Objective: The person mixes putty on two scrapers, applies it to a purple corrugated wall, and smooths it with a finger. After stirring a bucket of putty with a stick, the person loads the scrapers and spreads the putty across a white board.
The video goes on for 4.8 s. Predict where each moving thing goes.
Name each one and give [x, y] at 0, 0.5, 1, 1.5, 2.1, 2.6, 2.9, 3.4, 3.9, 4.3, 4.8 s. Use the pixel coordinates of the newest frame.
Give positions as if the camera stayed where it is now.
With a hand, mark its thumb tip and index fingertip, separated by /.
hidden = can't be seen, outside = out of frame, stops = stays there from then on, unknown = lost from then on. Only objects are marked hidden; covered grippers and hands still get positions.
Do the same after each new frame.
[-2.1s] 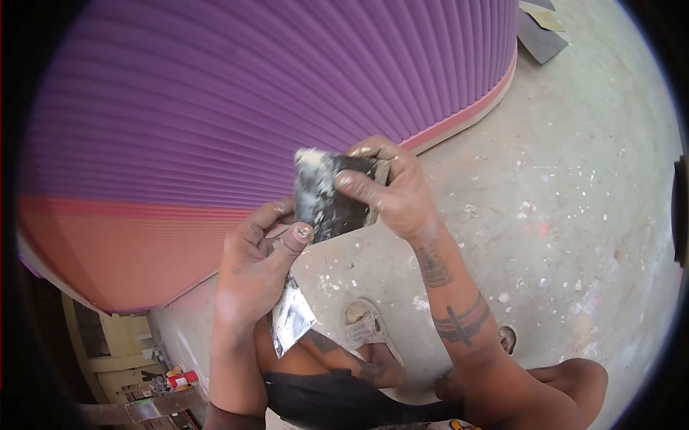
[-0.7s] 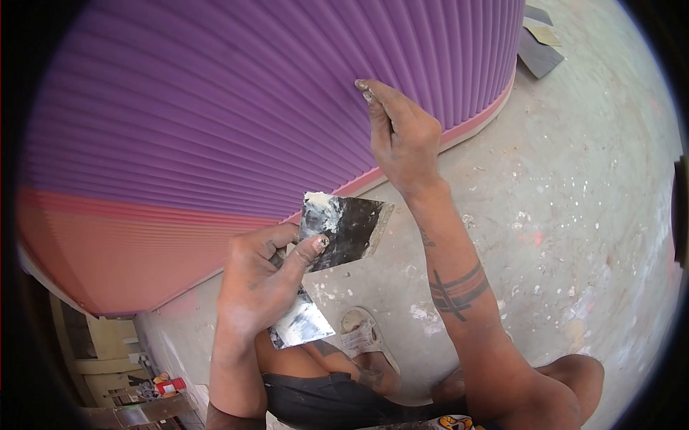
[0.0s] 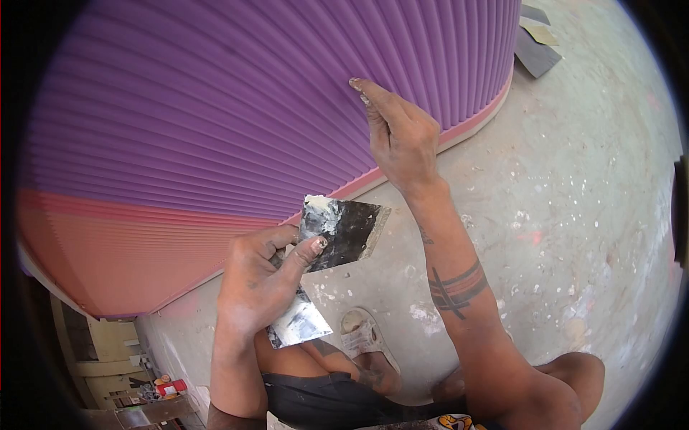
dark metal putty scraper: [341, 231] [344, 235] [343, 238] [340, 243] [341, 242] [342, 242] [342, 244] [346, 245] [343, 248] stops
shiny silver putty scraper: [296, 321] [297, 324] [296, 327] [293, 331] [294, 331] [294, 330] [294, 331] [295, 331] [294, 335] stops
left hand: [321, 243]/[313, 256] [321, 245]/[310, 263] [320, 247]/[309, 262] [317, 254]/[310, 259] [318, 254]/[311, 257] [317, 256]/[311, 257] [317, 256]/[312, 258] [319, 256]/[315, 254] [318, 259]/[314, 256] stops
right hand: [366, 101]/[358, 84] [372, 103]/[368, 87] [369, 106]/[363, 88] [366, 101]/[361, 84] [368, 101]/[364, 83] [373, 104]/[369, 86] [366, 103]/[361, 85] [373, 107]/[367, 88] [367, 104]/[364, 86] [368, 103]/[363, 82] [379, 110]/[377, 97]

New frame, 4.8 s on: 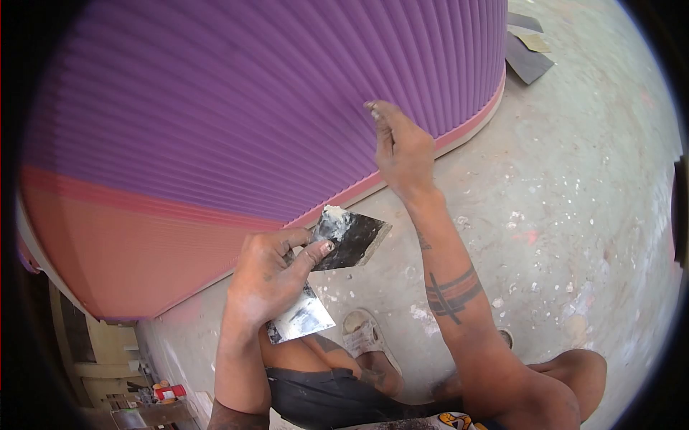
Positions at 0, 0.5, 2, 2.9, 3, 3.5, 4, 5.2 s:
right hand: [377, 114]/[376, 103] [365, 99]/[377, 101] [368, 100]/[376, 106] [366, 96]/[375, 102] [367, 97]/[375, 105] [376, 95]/[386, 102] [366, 101]/[375, 109] [361, 90]/[374, 99]

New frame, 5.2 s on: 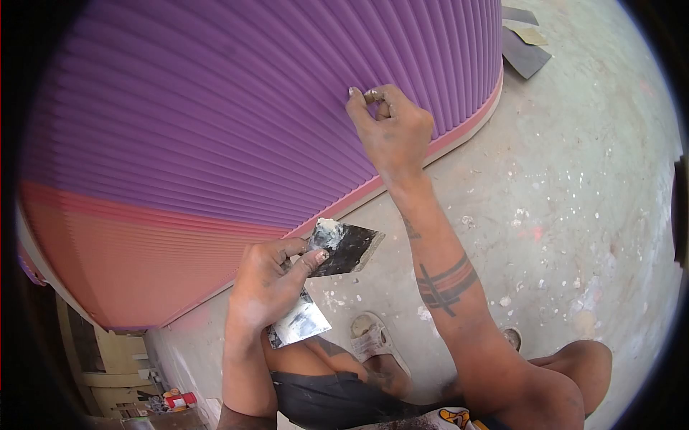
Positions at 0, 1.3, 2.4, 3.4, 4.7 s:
right hand: [356, 94]/[370, 103] [360, 109]/[361, 101] stops

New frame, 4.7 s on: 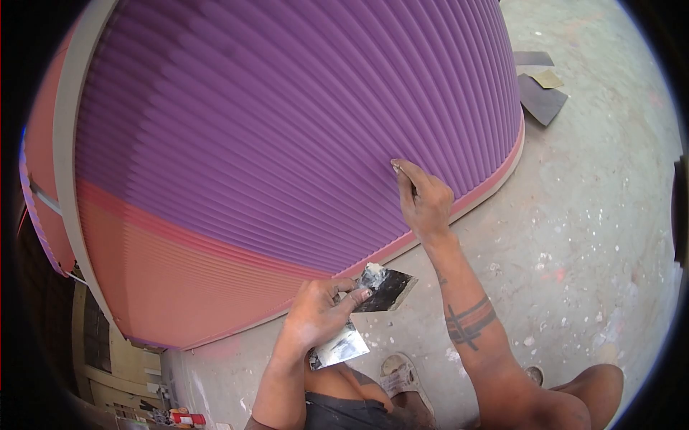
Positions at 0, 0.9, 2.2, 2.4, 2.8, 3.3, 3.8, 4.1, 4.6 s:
dark metal putty scraper: [382, 288] [377, 289] [397, 330] [408, 359] outside hidden hidden hidden hidden
shiny silver putty scraper: [339, 346] [338, 346] [347, 368] [335, 387] outside hidden hidden hidden hidden
left hand: [365, 293]/[359, 293] [362, 292]/[356, 289] [382, 328]/[369, 334] [391, 348]/[373, 361] [435, 388]/[455, 405] unknown
right hand: [401, 171]/[400, 164] [396, 171]/[391, 161] [411, 292]/[418, 305] [387, 355]/[378, 347] [428, 335]/[418, 334] unknown

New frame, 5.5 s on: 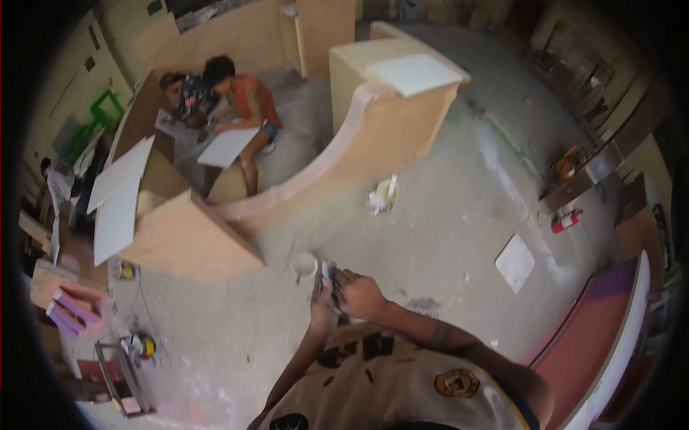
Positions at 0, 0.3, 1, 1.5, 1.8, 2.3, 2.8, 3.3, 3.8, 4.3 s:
dark metal putty scraper: [336, 284] [348, 248] [425, 182] [408, 178] [414, 188] [426, 179] [404, 185] [401, 195] [404, 182] [406, 196]
shiny silver putty scraper: [324, 278] [333, 244] [355, 191] [361, 206] [373, 213] [397, 223] hidden hidden hidden hidden
left hand: [322, 280]/[328, 265] [320, 237]/[335, 229] [361, 190]/[353, 184] [371, 205]/[360, 204] [382, 208]/[370, 209] [409, 218]/[396, 220] [390, 203]/[376, 202] [392, 206]/[380, 205] [394, 208]/[382, 202] [395, 210]/[382, 203]
right hand: [339, 298]/[335, 277] [351, 250]/[346, 237] [422, 180]/[423, 177] [407, 175]/[407, 171] [409, 184]/[408, 184] [414, 182]/[421, 185] [390, 186]/[394, 180] [385, 193]/[386, 192] [390, 183]/[385, 183] [393, 196]/[390, 194]

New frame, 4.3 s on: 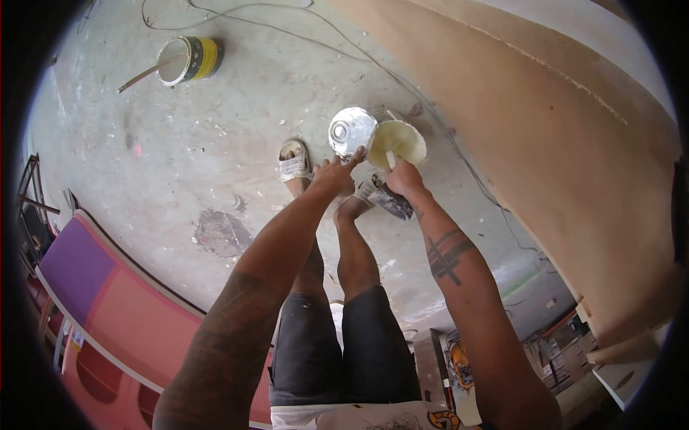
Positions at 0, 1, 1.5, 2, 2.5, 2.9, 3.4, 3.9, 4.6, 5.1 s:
dark metal putty scraper: [392, 200] [431, 324] [394, 311] [423, 288] [449, 364] hidden hidden hidden hidden hidden
shiny silver putty scraper: hidden [379, 166] [380, 178] [397, 175] outside hidden hidden hidden hidden hidden
wooden stirring stick: [391, 160] [432, 213] [406, 215] [423, 200] [423, 170] [423, 170] [423, 170] [423, 170] hidden hidden
left hand: [348, 186]/[364, 149] [376, 148]/[376, 151] [380, 148]/[381, 152] [393, 159]/[393, 162] outside/[536, 397] unknown
right hand: [387, 170]/[395, 157] [443, 271]/[454, 246] [407, 268]/[423, 244] [430, 234]/[441, 216] [494, 358]/[456, 309] unknown

